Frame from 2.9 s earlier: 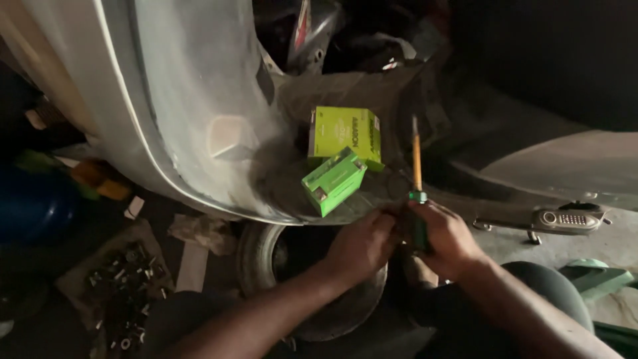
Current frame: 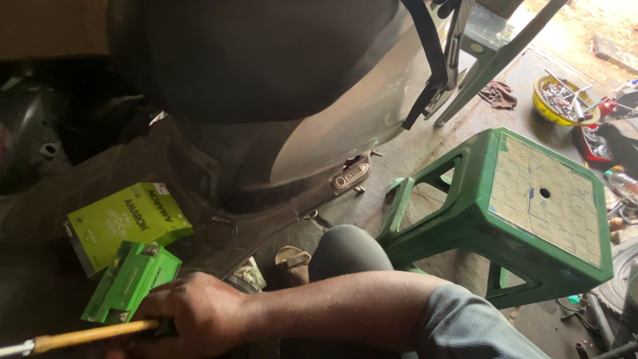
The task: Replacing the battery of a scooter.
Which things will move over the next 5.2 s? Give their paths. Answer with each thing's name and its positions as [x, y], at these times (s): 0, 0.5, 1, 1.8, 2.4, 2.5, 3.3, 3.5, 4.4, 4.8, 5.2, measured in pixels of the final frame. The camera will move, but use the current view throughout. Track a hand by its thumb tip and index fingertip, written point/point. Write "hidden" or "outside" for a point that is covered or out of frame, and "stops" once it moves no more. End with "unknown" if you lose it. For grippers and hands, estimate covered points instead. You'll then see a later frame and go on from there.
screwdriver with yellow shaft and green handle: [135, 327] [140, 333] [146, 310] [202, 272] [197, 271] [195, 273] [192, 275] [194, 279] [203, 276] [249, 304] [246, 307]
right hand: [144, 354]/[150, 328] outside/[153, 332] [166, 338]/[160, 307] [195, 296]/[197, 282] [194, 293]/[195, 279] [190, 293]/[187, 279] [181, 293]/[184, 275] [185, 292]/[190, 277] [210, 289]/[206, 277] [254, 312]/[249, 301] [252, 317]/[255, 312]

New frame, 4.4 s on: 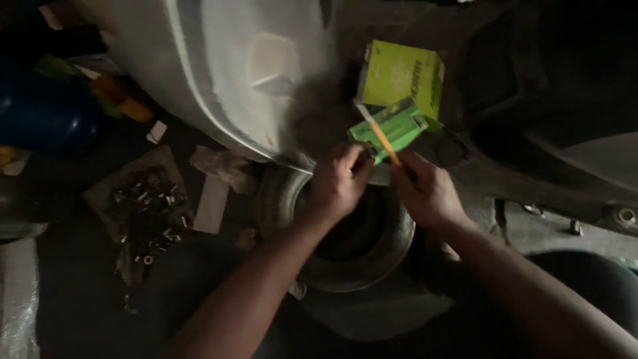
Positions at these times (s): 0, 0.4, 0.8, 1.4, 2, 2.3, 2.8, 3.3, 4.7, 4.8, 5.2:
screwdriver with yellow shaft and green handle: [395, 160] [411, 215] [407, 214] [414, 212] [410, 211] [411, 214] [408, 217] [404, 212] [402, 217] [401, 212] [404, 218]
right hand: [394, 175]/[394, 162] [413, 224]/[410, 211] [408, 227]/[409, 224] [413, 222]/[416, 203] [410, 220]/[409, 208] [408, 222]/[408, 212] [404, 223]/[409, 218] [395, 216]/[402, 211] [407, 207]/[397, 221] [400, 204]/[396, 218] [406, 206]/[393, 211]

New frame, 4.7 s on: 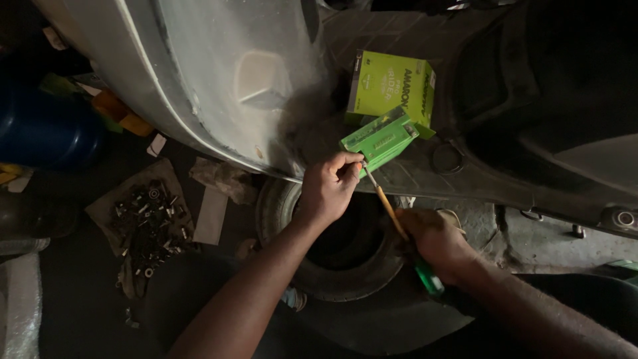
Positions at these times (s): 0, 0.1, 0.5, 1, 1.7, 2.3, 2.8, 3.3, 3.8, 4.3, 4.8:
screwdriver with yellow shaft and green handle: [397, 223] [395, 218] [398, 225] [399, 222] [401, 215] [399, 213] [399, 213] [399, 214] [394, 210] [391, 208] [398, 220]
left hand: [358, 165]/[361, 156] [359, 164]/[361, 156] [359, 164]/[361, 155] [361, 161]/[359, 154] [364, 167]/[361, 155] [365, 167]/[363, 155] [365, 167]/[362, 155] [365, 166]/[362, 155] [362, 164]/[361, 155] [368, 171]/[358, 158] [373, 172]/[356, 152]
right hand: [401, 214]/[391, 227] [393, 210]/[390, 224] [400, 212]/[388, 218] [399, 205]/[393, 222] [388, 216]/[398, 214] [388, 217]/[396, 219] [388, 215]/[397, 218] [388, 216]/[403, 216] [394, 209]/[395, 217] [394, 205]/[386, 215] [402, 248]/[399, 241]

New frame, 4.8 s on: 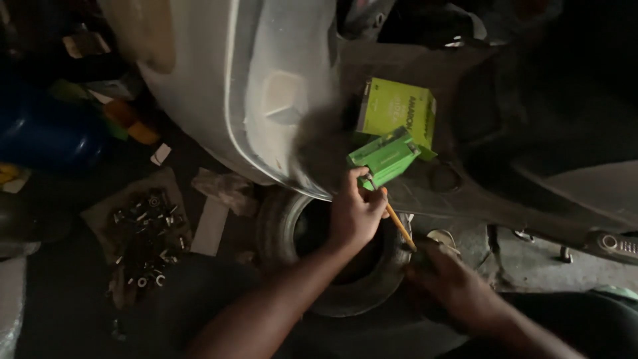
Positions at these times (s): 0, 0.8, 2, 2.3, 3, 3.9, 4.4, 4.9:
screwdriver with yellow shaft and green handle: [408, 239] [415, 243] [413, 246] [413, 245] [458, 223] [458, 224] [458, 224] [433, 205]
green scooter battery: [384, 159] [393, 157] [398, 158] [395, 161] [395, 163] [399, 161] [399, 160] [384, 160]
left hand: [386, 192]/[370, 171] [370, 185]/[370, 173] [375, 187]/[376, 174] [375, 189]/[374, 175] [400, 181]/[411, 151] [408, 176]/[413, 151] [406, 177]/[411, 151] [395, 162]/[403, 143]
right hand: [412, 267]/[407, 260] [424, 265]/[417, 260] [422, 255]/[408, 260] [424, 249]/[411, 262] [459, 242]/[459, 234] [459, 240]/[460, 237] [457, 243]/[461, 239] [437, 250]/[444, 230]

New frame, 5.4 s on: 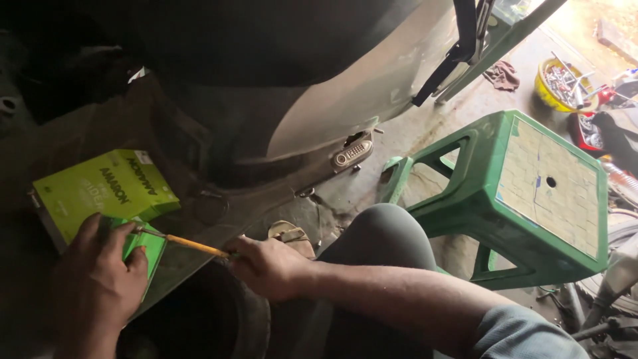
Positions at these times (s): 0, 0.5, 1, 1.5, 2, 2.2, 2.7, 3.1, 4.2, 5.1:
screwdriver with yellow shaft and green handle: [219, 252] [216, 249] [219, 250] [218, 251] [217, 288] [209, 299] [198, 316] [201, 308] [203, 309] [207, 301]
green scooter battery: [132, 254] [132, 255] [130, 252] [127, 261] [117, 259] [121, 258] stops
left hand: [139, 251]/[126, 227] [142, 250]/[124, 227] [136, 250]/[122, 228] [134, 267]/[112, 232] [108, 301]/[72, 306] [108, 308]/[89, 310] [114, 293]/[99, 293] [116, 290]/[98, 295] [109, 293]/[100, 292] [111, 292]/[102, 292]
right hand: [236, 266]/[229, 248] [239, 270]/[225, 244] [233, 264]/[231, 248] [230, 264]/[227, 251] [230, 298]/[230, 287] [223, 310]/[222, 299] [211, 333]/[211, 314] [211, 327]/[214, 310] [214, 327]/[212, 308] [216, 321]/[212, 298]

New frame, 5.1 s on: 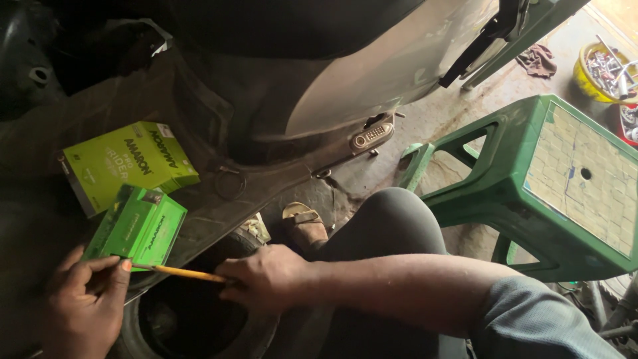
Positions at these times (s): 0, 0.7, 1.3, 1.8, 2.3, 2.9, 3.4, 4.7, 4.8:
screwdriver with yellow shaft and green handle: [217, 278] [218, 274] [220, 281] [218, 279] [217, 283] [230, 281] [229, 282] [210, 241] [217, 240]
green scooter battery: [138, 230] [141, 227] [140, 233] [139, 228] [139, 230] [151, 231] [160, 226] [220, 262] [222, 262]
small metal terminal screw: hidden [129, 258] [132, 266] [130, 261] [129, 263] [144, 260] [154, 258] hidden hidden
left hand: [125, 264]/[117, 264] [140, 271]/[115, 259] [140, 272]/[115, 265] [138, 266]/[114, 260] [139, 268]/[113, 263] [151, 260]/[125, 259] [163, 265]/[137, 257] [225, 284]/[203, 243] [227, 281]/[202, 245]
right hand: [226, 298]/[222, 275] [231, 292]/[222, 269] [228, 294]/[219, 274] [230, 292]/[225, 283] [226, 295]/[218, 278] [239, 295]/[240, 287] [239, 288]/[240, 293] [231, 280]/[189, 227] [233, 280]/[208, 230]

